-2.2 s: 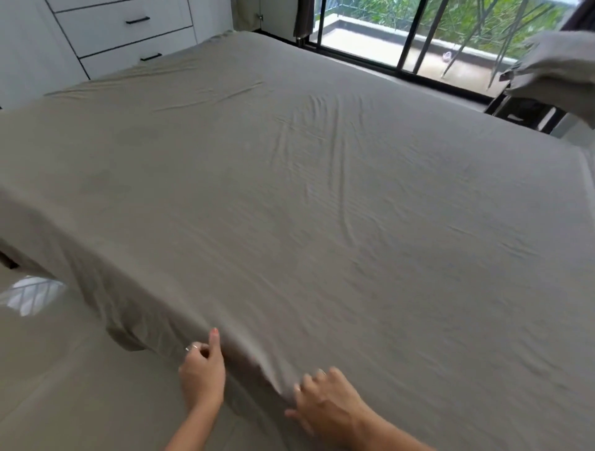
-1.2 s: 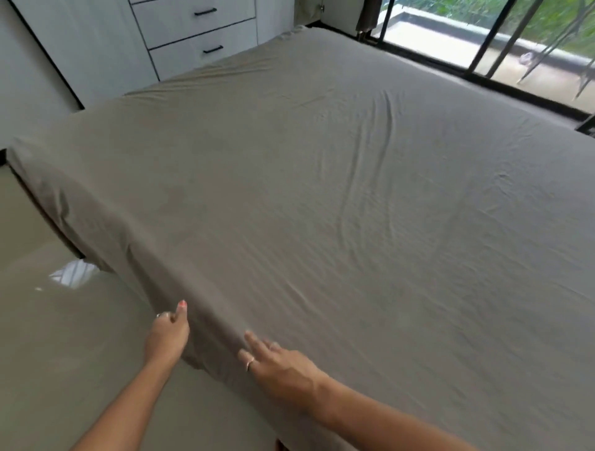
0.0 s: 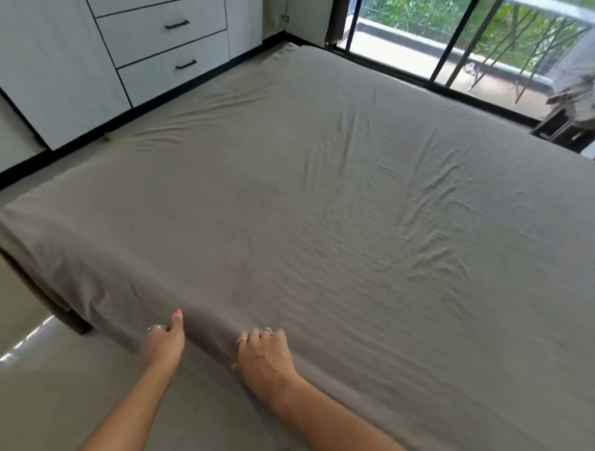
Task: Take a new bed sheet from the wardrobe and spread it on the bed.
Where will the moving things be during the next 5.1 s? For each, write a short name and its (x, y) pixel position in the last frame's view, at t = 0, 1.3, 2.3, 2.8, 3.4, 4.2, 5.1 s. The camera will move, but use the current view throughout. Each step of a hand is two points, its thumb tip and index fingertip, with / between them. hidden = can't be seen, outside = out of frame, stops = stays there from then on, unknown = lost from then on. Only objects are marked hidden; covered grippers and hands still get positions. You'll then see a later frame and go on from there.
grey-beige bed sheet: (344, 214) (270, 185) (242, 156) (263, 170) (289, 199) (326, 211) (259, 277)
left hand: (178, 308)/(179, 341) (92, 275)/(96, 293) (26, 220)/(28, 227) (24, 210)/outside (111, 272)/(106, 267) (162, 316)/(161, 312) (125, 313)/(135, 318)
right hand: (233, 367)/(248, 349) (158, 305)/(161, 306) (64, 224)/(66, 227) (72, 305)/(113, 283) (209, 341)/(213, 336) (307, 435)/(309, 417) (231, 385)/(228, 380)

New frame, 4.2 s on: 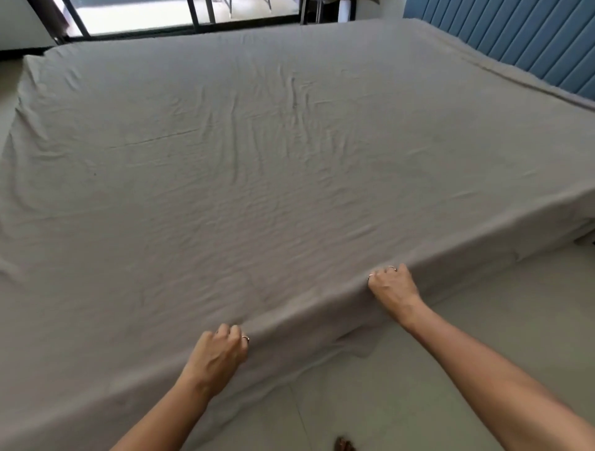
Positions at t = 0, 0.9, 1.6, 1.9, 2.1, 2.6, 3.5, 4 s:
grey-beige bed sheet: (270, 167) (257, 270) (211, 294) (218, 263) (230, 244) (356, 164) (468, 124) (485, 109)
left hand: (229, 369)/(229, 365) (182, 417)/(196, 408) outside outside outside (390, 281)/(379, 281) (471, 260)/(464, 247) (528, 214)/(516, 216)
right hand: (394, 310)/(387, 299) (319, 351)/(313, 351) (291, 370)/(282, 383) (307, 413)/(297, 438) (323, 426)/outside (468, 270)/(459, 284) (519, 238)/(512, 252) (567, 198)/(555, 209)

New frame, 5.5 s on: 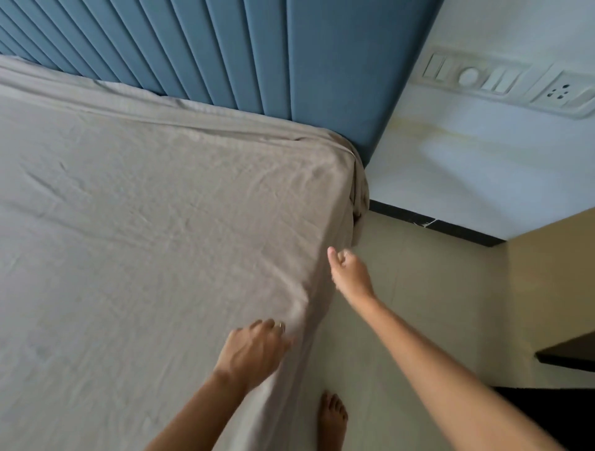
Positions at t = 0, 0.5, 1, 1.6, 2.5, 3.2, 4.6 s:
grey-beige bed sheet: (158, 242) (182, 222) (196, 198) (205, 179) (217, 164) (214, 162) (120, 180)
left hand: (290, 338)/(275, 348) (310, 284)/(309, 283) (325, 200)/(312, 172) (326, 188)/(314, 174) (331, 150)/(329, 137) (325, 142)/(328, 138) (214, 186)/(179, 192)
right hand: (328, 249)/(333, 268) (338, 187)/(337, 204) (374, 165)/(373, 165) (375, 143)/(373, 147) (343, 152)/(341, 152) (352, 159)/(348, 167) (245, 110)/(241, 114)

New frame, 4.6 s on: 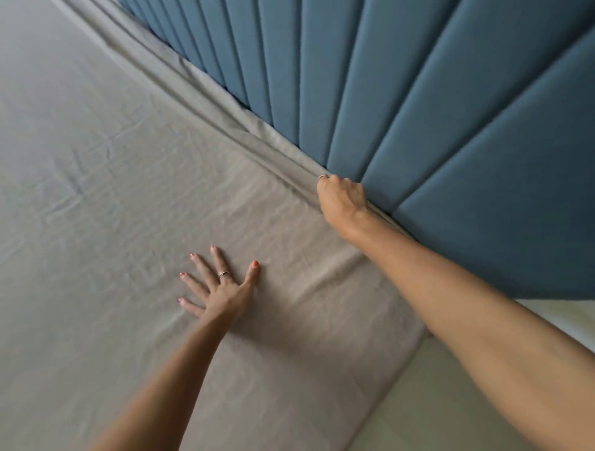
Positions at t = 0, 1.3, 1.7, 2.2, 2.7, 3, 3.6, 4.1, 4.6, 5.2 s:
grey-beige bed sheet: (149, 223) (130, 218) (133, 204) (140, 199) (150, 215) (119, 215) hidden hidden (131, 392) (254, 401)
left hand: (258, 263)/(215, 247) (258, 263)/(217, 248) (257, 263)/(215, 248) (259, 263)/(211, 248) (259, 261)/(213, 247) (260, 277)/(226, 259) outside/(371, 366) unknown
right hand: (336, 181)/(328, 179) (328, 163)/(334, 168) (316, 188)/(337, 184) (318, 174)/(332, 183) (355, 227)/(363, 208) (345, 230)/(373, 211) (550, 282)/(470, 227) outside (418, 282)/(416, 250) (440, 281)/(420, 259)

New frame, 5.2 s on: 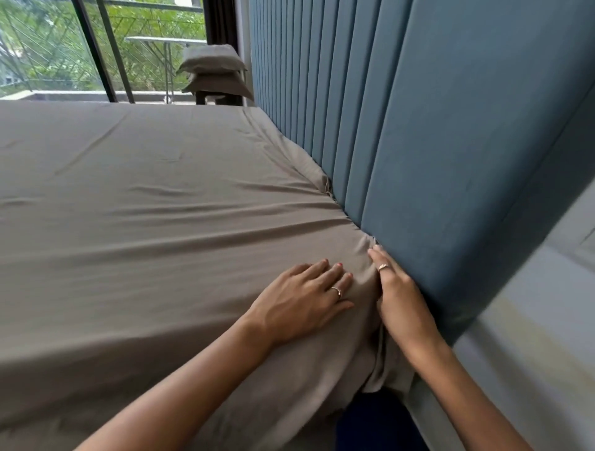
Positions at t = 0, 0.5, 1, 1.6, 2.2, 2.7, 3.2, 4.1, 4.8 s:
grey-beige bed sheet: (158, 232) (134, 244) (135, 239) (156, 240) (176, 247) (155, 247) (143, 260) (111, 274) (37, 282)
left hand: (348, 297)/(343, 275) (354, 309)/(356, 289) (364, 301)/(362, 278) (384, 286)/(377, 267) (389, 277)/(381, 267) (389, 292)/(394, 269) (350, 305)/(347, 300) (237, 331)/(238, 309) (174, 348)/(178, 327)
right hand: (395, 286)/(375, 247) (397, 287)/(383, 267) (396, 298)/(399, 285) (370, 311)/(392, 299) (390, 326)/(386, 297) (393, 347)/(388, 322) (377, 260)/(369, 286) (322, 294)/(325, 285) (251, 334)/(259, 323)

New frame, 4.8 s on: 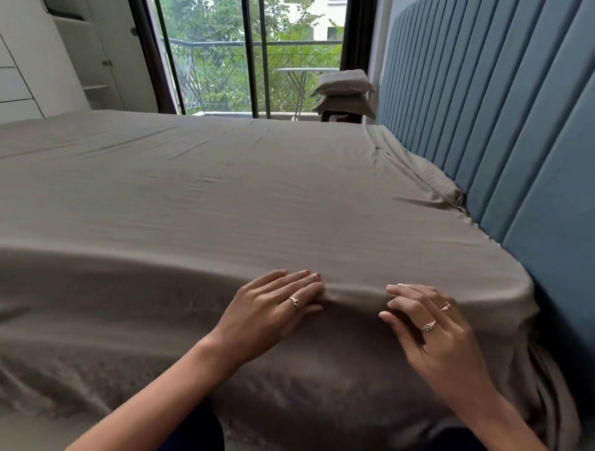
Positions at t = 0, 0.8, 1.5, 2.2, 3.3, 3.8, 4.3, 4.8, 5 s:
grey-beige bed sheet: (242, 223) (236, 229) (249, 243) (232, 239) (289, 254) (289, 248) (294, 248) (293, 241) (292, 243)
left hand: (316, 301)/(319, 286) (237, 293)/(246, 277) (280, 366)/(297, 325) (260, 386)/(278, 349) (322, 392)/(352, 380) (335, 388)/(357, 357) (343, 371)/(358, 337) (336, 347)/(359, 336) (343, 354)/(358, 349)
right hand: (384, 308)/(389, 303) (293, 291)/(285, 288) (334, 388)/(310, 359) (334, 383)/(322, 359) (425, 371)/(449, 367) (409, 355)/(463, 347) (429, 349)/(450, 336) (498, 359)/(491, 348) (531, 373)/(529, 361)

